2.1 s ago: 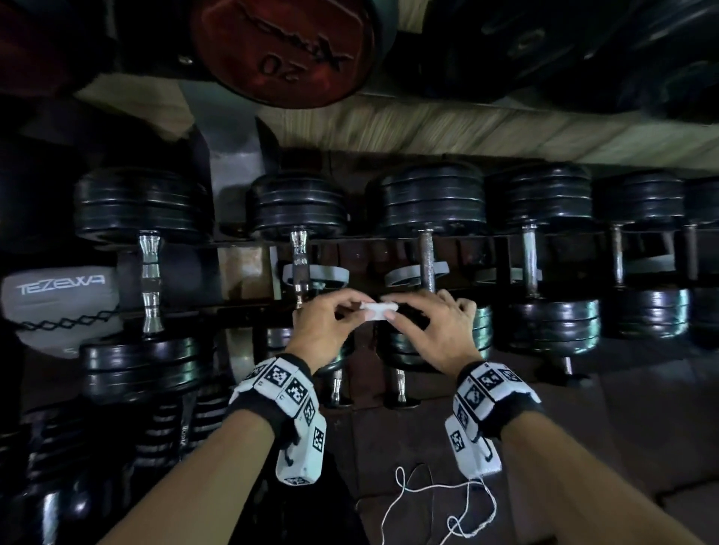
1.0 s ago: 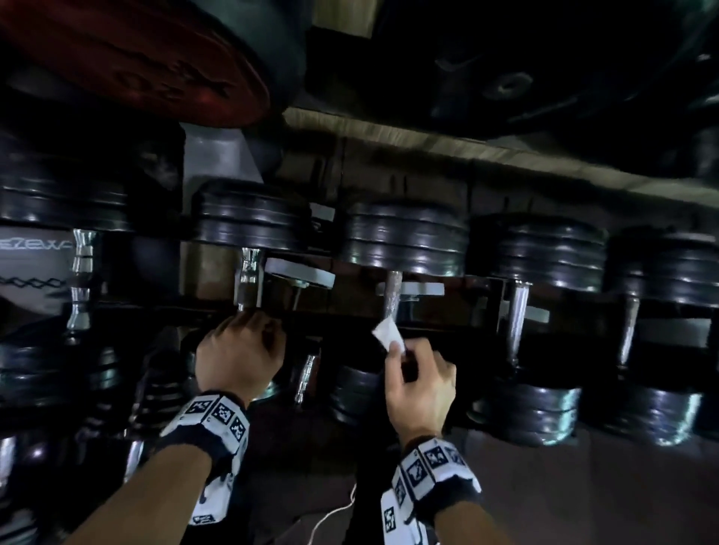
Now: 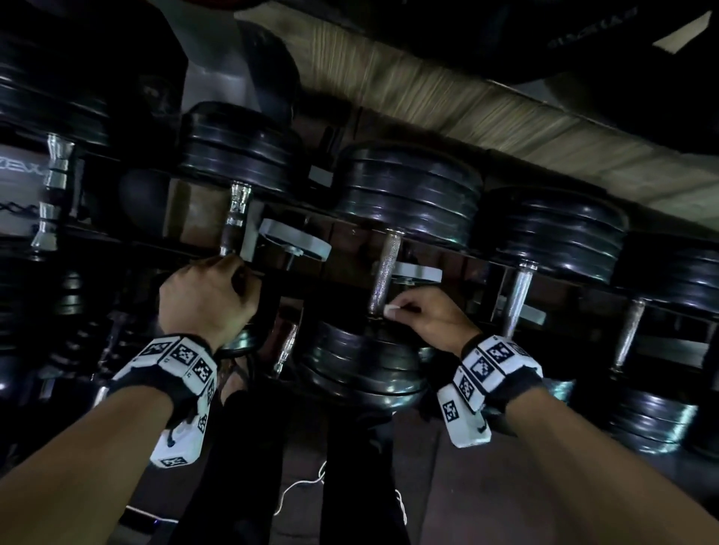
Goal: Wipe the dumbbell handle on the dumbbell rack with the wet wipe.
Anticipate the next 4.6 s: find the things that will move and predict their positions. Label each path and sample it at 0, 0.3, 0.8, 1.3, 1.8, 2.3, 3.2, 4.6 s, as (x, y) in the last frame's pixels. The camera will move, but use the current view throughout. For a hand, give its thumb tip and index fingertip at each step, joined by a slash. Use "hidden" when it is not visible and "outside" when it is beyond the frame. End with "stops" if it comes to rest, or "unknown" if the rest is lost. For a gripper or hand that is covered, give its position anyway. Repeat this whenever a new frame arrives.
white folded wet wipe: (390, 309) (364, 311) (367, 302) (372, 312) (392, 307) (360, 292) (358, 298) (401, 244)
left hand: (251, 282)/(237, 286) (249, 280)/(237, 285) (247, 278)/(235, 290) (250, 278)/(238, 285) (251, 274)/(244, 280) (365, 291)/(366, 291) (359, 306)/(364, 307) (361, 282)/(369, 274)
right hand: (386, 314)/(387, 317) (361, 309)/(360, 310) (387, 308)/(399, 314) (367, 315)/(366, 315) (386, 314)/(389, 317) (408, 302)/(400, 295) (415, 306)/(401, 306) (398, 248)/(391, 259)

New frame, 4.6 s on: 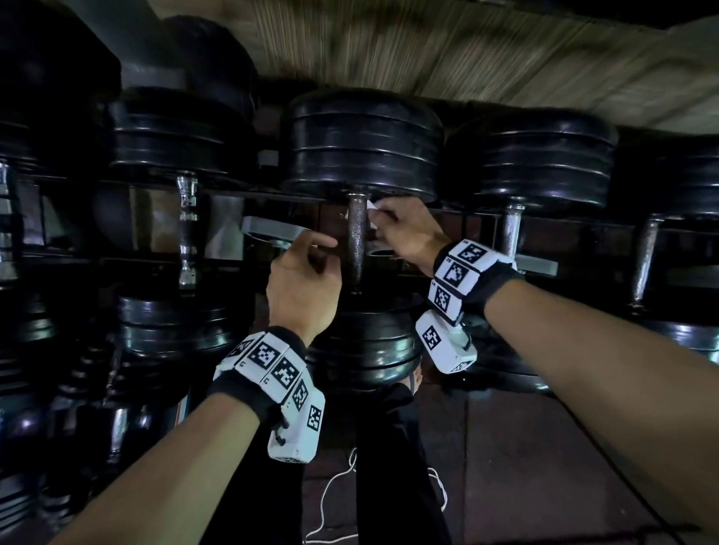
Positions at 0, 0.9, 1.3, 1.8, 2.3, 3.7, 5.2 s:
white folded wet wipe: (371, 209) (374, 213) (361, 205) (373, 210) (351, 241) (340, 214) (358, 231)
left hand: (329, 255)/(336, 245) (328, 251)/(338, 247) (329, 252)/(340, 248) (328, 252)/(341, 251) (345, 248)/(350, 236) (340, 204)/(346, 207) (326, 228)/(327, 225)
right hand: (369, 214)/(364, 227) (373, 208)/(366, 218) (368, 217)/(362, 204) (374, 210)/(369, 208) (358, 242)/(352, 231) (383, 252)/(371, 259) (375, 234)/(376, 233)

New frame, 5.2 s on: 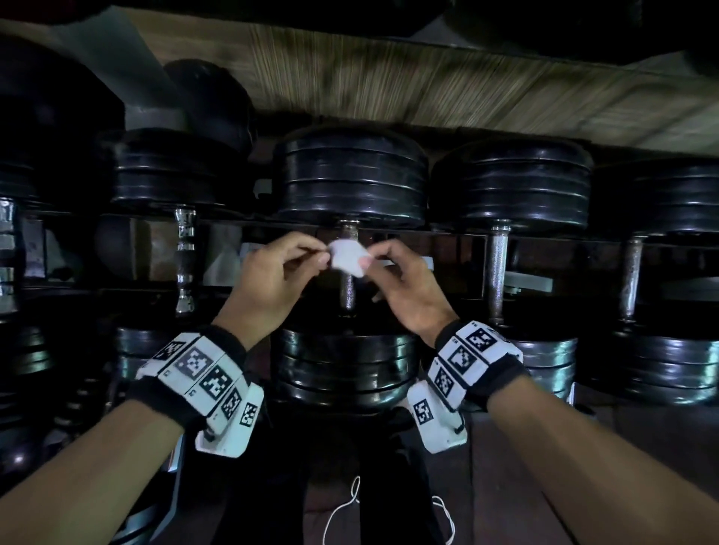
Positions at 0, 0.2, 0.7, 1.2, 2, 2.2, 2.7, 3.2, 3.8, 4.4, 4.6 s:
white folded wet wipe: (348, 256) (370, 256) (340, 239) (365, 249) (367, 278) (340, 266) (367, 299) (372, 262) (365, 233) (361, 258) (354, 235)
left hand: (317, 255)/(318, 251) (222, 282)/(223, 278) (208, 296)/(207, 299) (208, 295)/(208, 300) (208, 296)/(207, 302) stops
right hand: (366, 258)/(366, 258) (377, 256)/(377, 252) (364, 244)/(355, 241) (367, 257)/(357, 251) (371, 285)/(363, 275) (366, 277)/(355, 266) (369, 302)/(367, 290) (379, 266)/(374, 253) (372, 238)/(363, 222) (367, 262)/(356, 242) (357, 241)/(353, 228)

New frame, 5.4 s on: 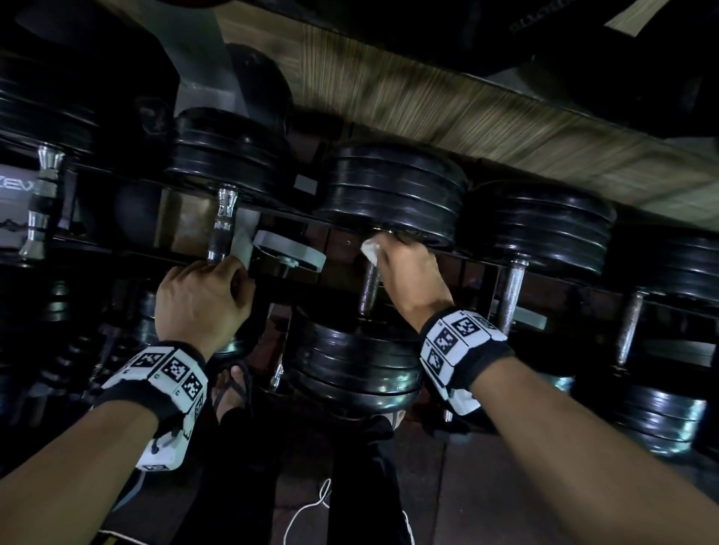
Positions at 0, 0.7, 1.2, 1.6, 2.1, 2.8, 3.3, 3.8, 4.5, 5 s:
white folded wet wipe: (371, 251) (351, 261) (352, 291) (348, 304) (373, 300) (354, 273) (350, 295) (371, 241) (385, 312) (527, 332)
left hand: (241, 281)/(234, 288) (344, 260)/(352, 257) (353, 286)/(357, 291) (345, 299)/(357, 303) (348, 291)/(359, 292) (358, 275)/(366, 270) (344, 301)/(363, 303) (364, 248)/(371, 233) (385, 309)/(397, 304) (474, 322)/(478, 321)
right hand: (378, 254)/(368, 247) (429, 300)/(423, 292) (519, 337)/(514, 337) (520, 337)/(513, 340) (521, 339)/(513, 339) (520, 338)/(514, 342) (521, 339)/(514, 341) (522, 338)/(515, 341) (502, 337)/(498, 325) (532, 341)/(542, 343)

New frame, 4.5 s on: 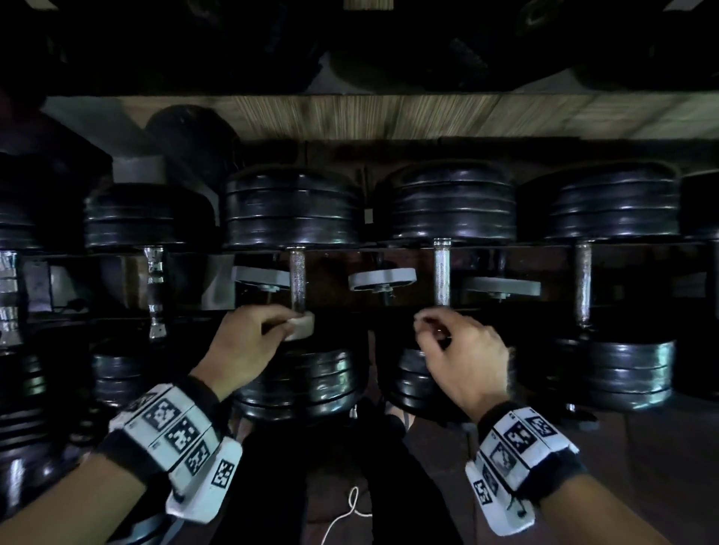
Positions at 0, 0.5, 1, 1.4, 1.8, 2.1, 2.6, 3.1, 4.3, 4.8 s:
white folded wet wipe: (300, 326) (458, 312) (454, 314) (432, 313) (463, 321) (455, 315) (421, 304) (431, 320) (445, 250) (423, 268)
left hand: (300, 323)/(311, 316) (393, 315)/(397, 313) (365, 320)/(357, 320) (368, 321)/(359, 320) (365, 319)/(358, 319) (375, 316)/(372, 312) (421, 307)/(411, 307) (441, 317)/(435, 326) (415, 306)/(421, 302) (419, 269)/(412, 268)
right hand: (419, 325)/(416, 313) (466, 319)/(474, 319) (449, 319)/(447, 315) (439, 322)/(424, 318) (457, 323)/(459, 326) (451, 319)/(451, 320) (475, 312)/(470, 309) (469, 321)/(462, 314) (453, 271)/(436, 258) (472, 278)/(471, 275)

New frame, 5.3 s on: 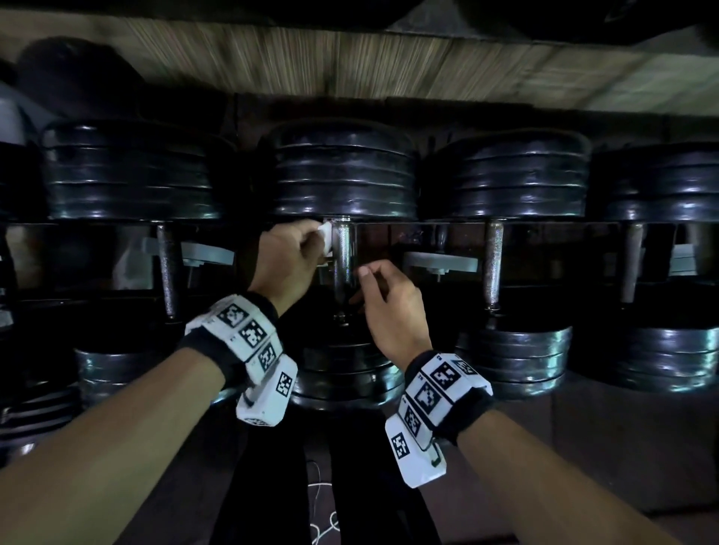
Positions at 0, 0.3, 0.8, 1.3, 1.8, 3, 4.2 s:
white folded wet wipe: (325, 236) (360, 250) (365, 251) (359, 243) (359, 247) (363, 299) (352, 240)
left hand: (324, 229)/(330, 238) (352, 253)/(357, 243) (216, 304)/(218, 297) (219, 307)/(218, 306) (218, 308)/(219, 308) (217, 309)/(217, 313) (217, 310)/(218, 313)
right hand: (364, 266)/(358, 277) (365, 265)/(367, 235) (370, 248)/(368, 245) (356, 248)/(348, 245) (359, 257)/(347, 260) (362, 298)/(359, 288) (352, 258)/(348, 241)

